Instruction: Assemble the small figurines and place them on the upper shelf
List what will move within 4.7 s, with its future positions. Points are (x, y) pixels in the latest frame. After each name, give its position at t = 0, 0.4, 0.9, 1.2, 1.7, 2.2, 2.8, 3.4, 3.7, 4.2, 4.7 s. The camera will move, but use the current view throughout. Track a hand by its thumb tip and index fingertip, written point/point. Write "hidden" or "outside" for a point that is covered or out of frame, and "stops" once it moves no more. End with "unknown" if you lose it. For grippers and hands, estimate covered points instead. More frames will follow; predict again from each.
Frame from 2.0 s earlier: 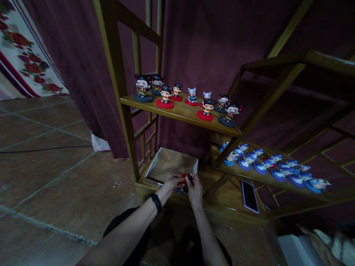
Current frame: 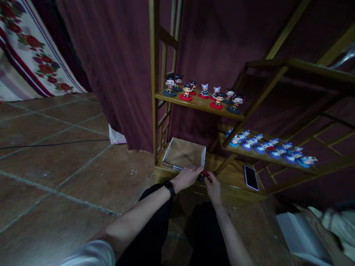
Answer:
small black-haired figurine with red base: (204, 174) (200, 170) (199, 170) (199, 169) (200, 170) (198, 168) (199, 170) (201, 171) (201, 171) (201, 170) (200, 168)
left hand: (199, 175)/(204, 174) (200, 173)/(198, 170) (200, 171)/(199, 169) (199, 170)/(197, 168) (197, 171)/(196, 168) (196, 170)/(195, 166) (197, 170)/(197, 170) (198, 168)/(197, 168) stops
right hand: (205, 178)/(204, 172) (200, 172)/(200, 171) (200, 171)/(200, 170) (203, 170)/(202, 167) stops

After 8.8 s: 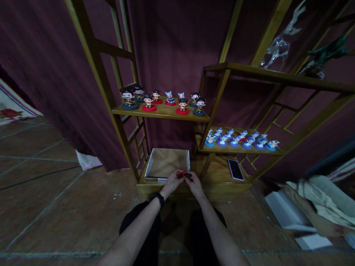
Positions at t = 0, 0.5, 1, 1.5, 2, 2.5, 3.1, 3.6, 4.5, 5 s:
small black-haired figurine with red base: (185, 175) (186, 175) (183, 173) (181, 172) (189, 178) (171, 167) (167, 168) (177, 174) (180, 182) (185, 195)
left hand: (184, 179)/(184, 175) (182, 179)/(186, 172) (182, 174)/(182, 172) (180, 173)/(180, 172) (187, 180)/(187, 176) (171, 169)/(170, 167) (169, 170)/(167, 169) (177, 174)/(175, 172) (181, 184)/(179, 182) (186, 197)/(186, 194)
right hand: (186, 179)/(186, 175) (187, 179)/(188, 172) (196, 171)/(189, 172) (192, 178)/(189, 172) (185, 186)/(183, 175) (184, 186)/(179, 178) (185, 183)/(181, 178) (184, 184)/(177, 181) (188, 186)/(187, 180) (186, 197)/(184, 192)

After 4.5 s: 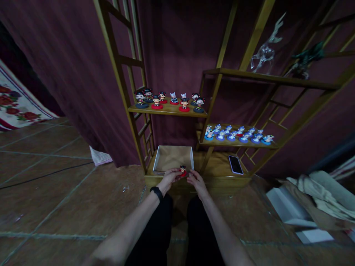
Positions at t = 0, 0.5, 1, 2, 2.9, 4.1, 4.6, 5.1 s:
small black-haired figurine with red base: (183, 171) (188, 182) (186, 181) (183, 180) (185, 181) stops
left hand: (184, 173)/(183, 172) (188, 183)/(189, 182) (188, 183)/(188, 183) (186, 184)/(183, 182) (186, 182)/(184, 181) (189, 184)/(188, 183) (188, 185)/(186, 181) (188, 182)/(184, 182)
right hand: (190, 175)/(190, 171) (188, 183)/(186, 180) (186, 183)/(185, 182) (184, 184)/(185, 180) (186, 181)/(187, 182) stops

